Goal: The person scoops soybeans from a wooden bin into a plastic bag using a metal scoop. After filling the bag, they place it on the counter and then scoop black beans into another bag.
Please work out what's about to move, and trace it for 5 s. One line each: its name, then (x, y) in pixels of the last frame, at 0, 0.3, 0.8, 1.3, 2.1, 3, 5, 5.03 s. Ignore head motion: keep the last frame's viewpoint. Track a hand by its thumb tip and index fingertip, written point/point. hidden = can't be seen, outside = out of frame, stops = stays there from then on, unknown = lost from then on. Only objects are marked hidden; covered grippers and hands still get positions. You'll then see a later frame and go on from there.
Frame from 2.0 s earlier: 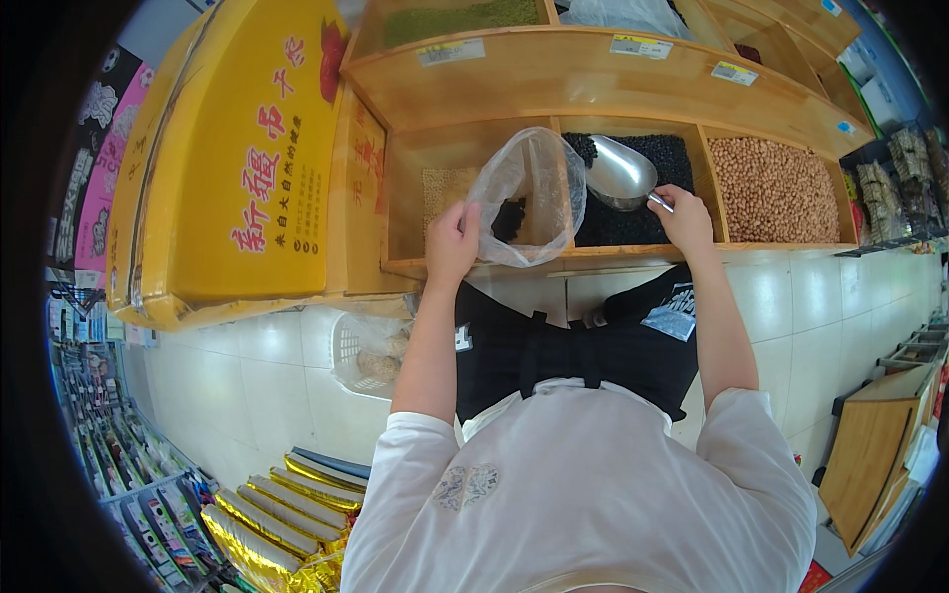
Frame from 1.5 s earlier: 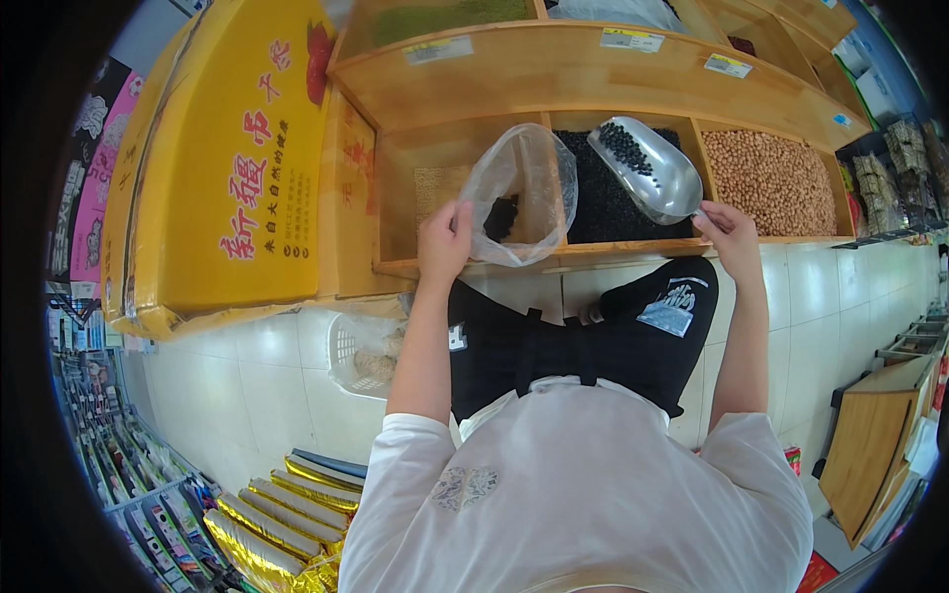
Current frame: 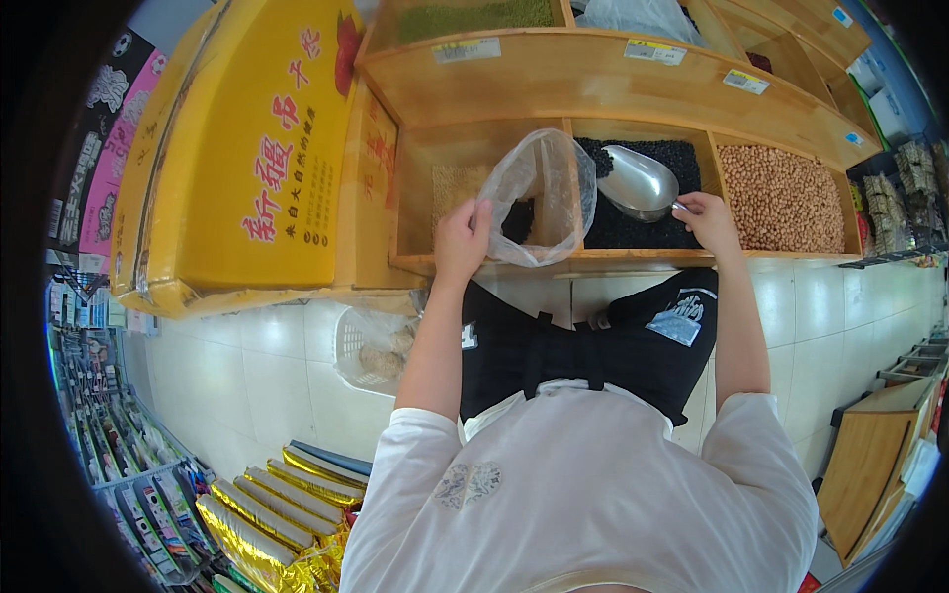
metal scoop: (639, 182) (666, 179) (606, 213) (672, 188) (666, 184) (652, 192) (669, 190) (665, 191)
right hand: (674, 211)/(677, 202) (712, 221)/(712, 207) (670, 227)/(671, 208) (732, 214)/(734, 201) (707, 223)/(709, 212) (722, 213)/(723, 191) (725, 217)/(727, 200) (716, 215)/(720, 200)

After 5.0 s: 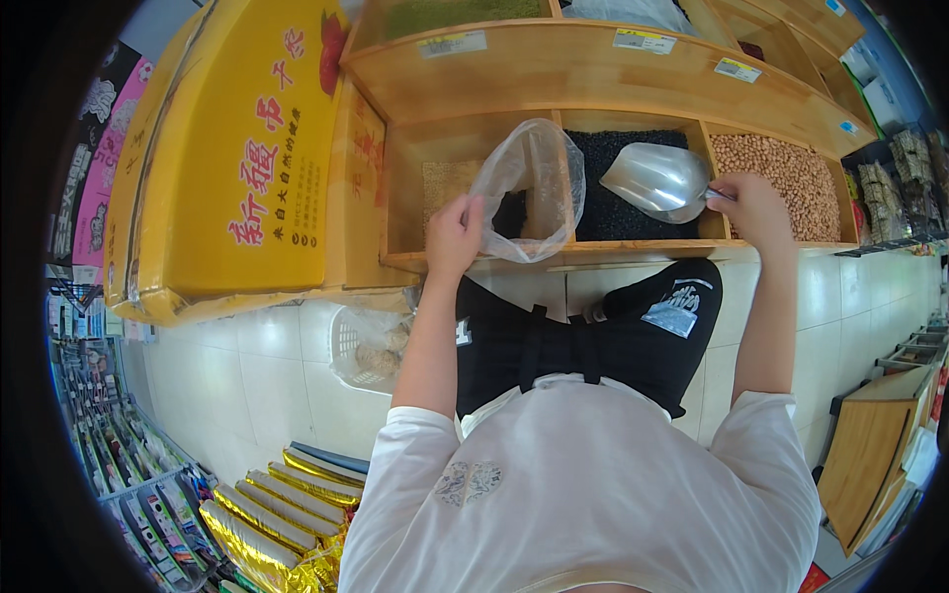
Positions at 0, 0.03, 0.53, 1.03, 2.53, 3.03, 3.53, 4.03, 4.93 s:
metal scoop: (661, 181) (658, 182) (636, 172) (634, 158) (652, 170) (593, 198) (660, 174) (628, 169) (598, 194)
right hand: (719, 207)/(721, 190) (710, 205)/(713, 189) (674, 203)/(676, 197) (701, 196)/(698, 179) (694, 210)/(694, 200) (663, 210)/(663, 189) (715, 197)/(717, 182) (668, 194)/(671, 189) (666, 206)/(666, 186)

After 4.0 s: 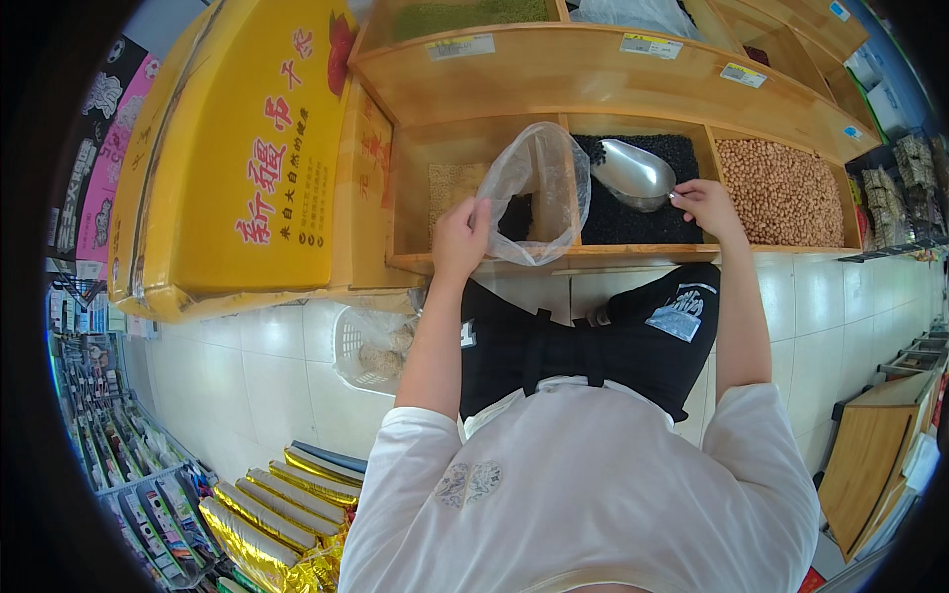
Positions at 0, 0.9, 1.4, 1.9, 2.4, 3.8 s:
metal scoop: (633, 173) (604, 198) (654, 177) (642, 180) (614, 173) (642, 176)
right hand: (673, 198)/(676, 193) (671, 211)/(671, 191) (694, 199)/(700, 190) (678, 211)/(680, 202) (683, 206)/(685, 186) (680, 210)/(681, 203)

